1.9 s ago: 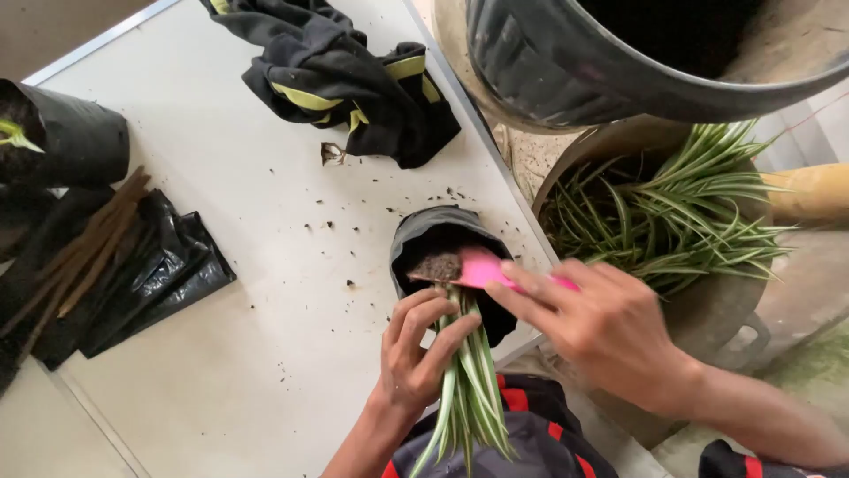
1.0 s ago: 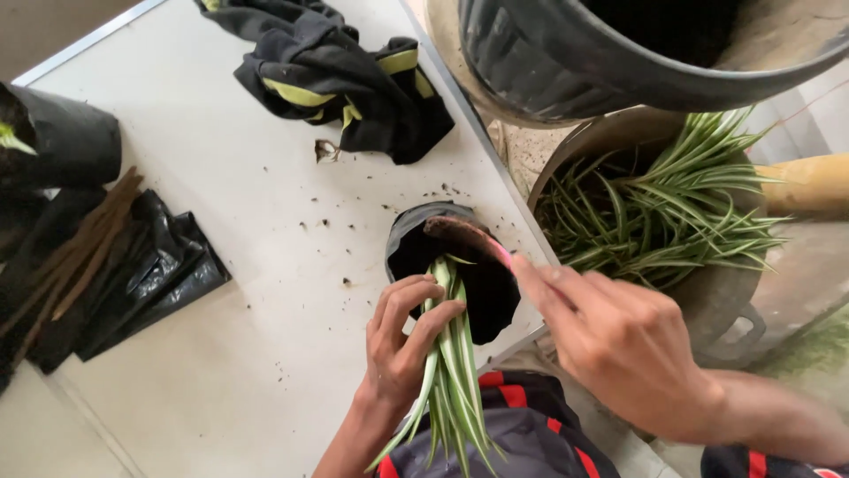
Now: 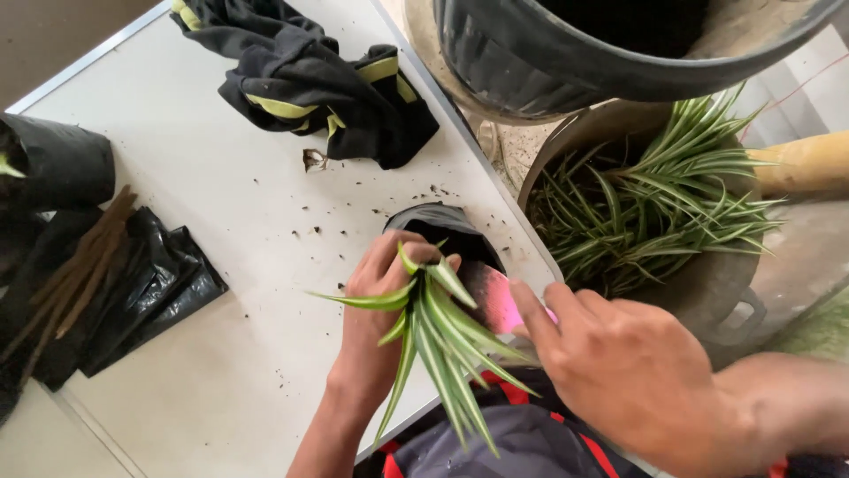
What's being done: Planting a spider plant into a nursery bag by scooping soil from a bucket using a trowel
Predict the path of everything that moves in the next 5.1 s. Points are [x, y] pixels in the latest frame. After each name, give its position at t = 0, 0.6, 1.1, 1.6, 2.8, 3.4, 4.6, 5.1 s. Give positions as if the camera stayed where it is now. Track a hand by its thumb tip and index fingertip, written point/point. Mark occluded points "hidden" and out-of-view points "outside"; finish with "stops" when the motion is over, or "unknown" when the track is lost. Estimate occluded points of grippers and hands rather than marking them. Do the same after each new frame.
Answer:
bright pink trowel: [499, 301] [495, 300] [679, 215] outside outside outside outside outside
striped spider plant: [424, 303] [417, 305] [459, 310] [420, 236] stops
left hand: [455, 262]/[432, 268] [454, 259]/[431, 266] [426, 412]/[443, 385] outside outside outside outside outside
right hand: [561, 329]/[516, 285] [557, 321]/[513, 287] [759, 248]/[732, 157] outside outside outside outside outside

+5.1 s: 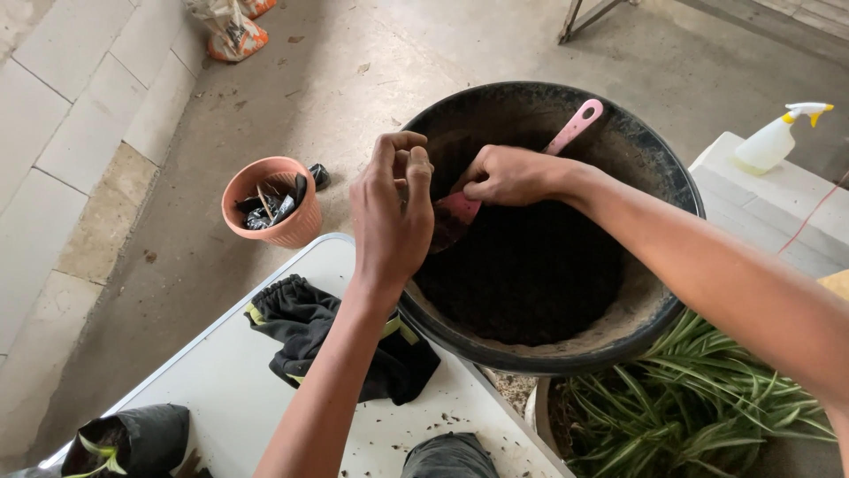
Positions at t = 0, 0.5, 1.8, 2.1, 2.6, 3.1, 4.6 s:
bright pink trowel: [456, 210] [455, 206] [581, 383] outside outside outside outside
left hand: [416, 153]/[427, 145] [414, 152]/[427, 146] outside outside outside outside outside
right hand: [463, 192]/[452, 208] [462, 190]/[452, 204] [629, 430]/[576, 334] outside/[531, 444] outside/[558, 432] outside/[541, 477] outside

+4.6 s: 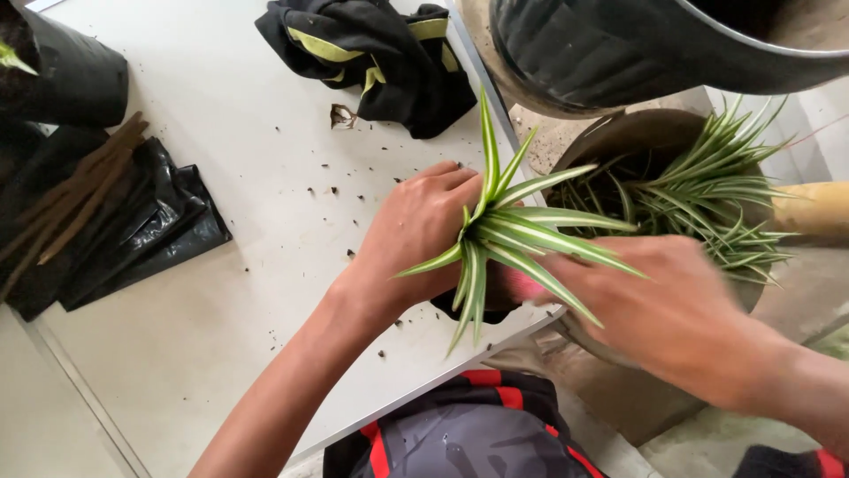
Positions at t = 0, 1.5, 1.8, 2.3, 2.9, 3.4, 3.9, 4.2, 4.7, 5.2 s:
bright pink trowel: [523, 284] [524, 299] [533, 257] [559, 245] outside outside outside outside outside outside
striped spider plant: [483, 232] [473, 250] [469, 253] [462, 290] [490, 260] stops
left hand: [465, 226]/[466, 223] [482, 221]/[478, 229] [456, 228]/[470, 243] [511, 264]/[484, 259] unknown
right hand: [577, 303]/[542, 259] [566, 321]/[532, 277] [573, 304]/[532, 251] [615, 261]/[569, 213] outside outside outside outside outside outside

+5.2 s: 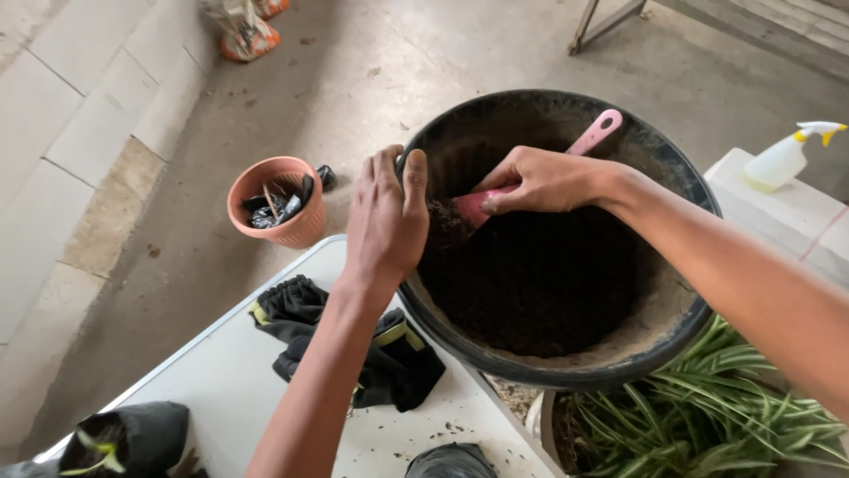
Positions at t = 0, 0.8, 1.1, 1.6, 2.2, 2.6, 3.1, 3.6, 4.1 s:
bright pink trowel: [472, 208] [470, 219] [475, 214] [480, 214] [565, 238] outside outside [582, 476] outside
left hand: [417, 152]/[405, 152] [412, 152]/[406, 153] [414, 152]/[407, 154] [409, 154]/[406, 154] [293, 384]/[288, 344] outside outside outside outside
right hand: [479, 207]/[472, 218] [475, 222]/[461, 230] [482, 219]/[463, 218] [484, 216]/[466, 219] [590, 243]/[559, 207] outside/[576, 440] outside/[574, 440] outside/[567, 427] outside/[535, 453]

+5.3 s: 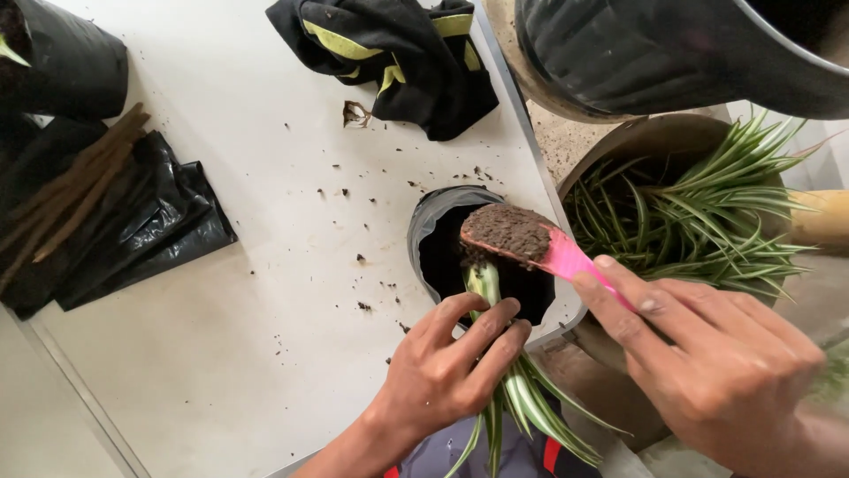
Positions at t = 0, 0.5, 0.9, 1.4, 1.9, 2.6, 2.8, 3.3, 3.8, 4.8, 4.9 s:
bright pink trowel: [554, 252] [515, 251] [534, 256] [531, 254] [592, 265] [500, 252] [501, 250] [504, 242] [562, 258] [568, 294] [554, 292]
striped spider plant: [507, 365] [498, 365] [495, 362] [495, 365] [499, 369] [516, 383] [518, 380] [509, 372] [482, 363] [479, 308] [481, 305]
left hand: [506, 330]/[518, 326] [506, 327]/[515, 324] [497, 325]/[510, 323] [498, 327]/[508, 321] [497, 334]/[511, 328] [525, 358]/[531, 347] [528, 354]/[534, 341] [520, 354]/[530, 339] [497, 345]/[505, 334] [505, 278]/[499, 265] [509, 279]/[505, 264]
right hand: [643, 309]/[572, 268] [603, 284]/[537, 264] [577, 283]/[558, 267] [584, 293]/[562, 278] [640, 309]/[636, 257] [579, 263]/[550, 246] [578, 263]/[546, 231] [577, 253]/[568, 244] [645, 279]/[631, 250] [639, 317]/[603, 278] [629, 329]/[579, 280]

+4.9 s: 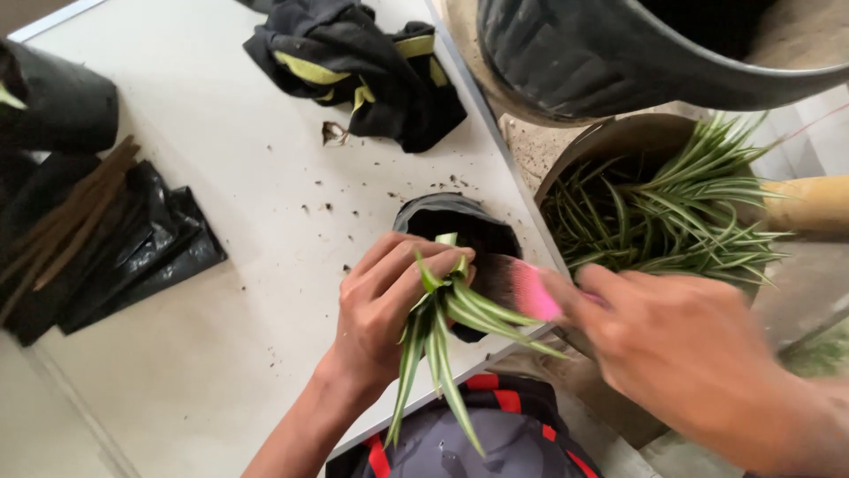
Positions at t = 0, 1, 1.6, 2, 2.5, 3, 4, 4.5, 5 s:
bright pink trowel: [525, 288] [543, 293] [614, 286] [659, 46] outside outside outside outside outside
striped spider plant: [440, 300] [444, 309] [468, 301] [645, 245] hidden hidden hidden hidden hidden
left hand: [467, 276]/[465, 263] [465, 273]/[466, 263] [500, 319]/[493, 255] unknown
right hand: [597, 318]/[548, 275] [583, 310]/[570, 272] [693, 290]/[639, 239] unknown

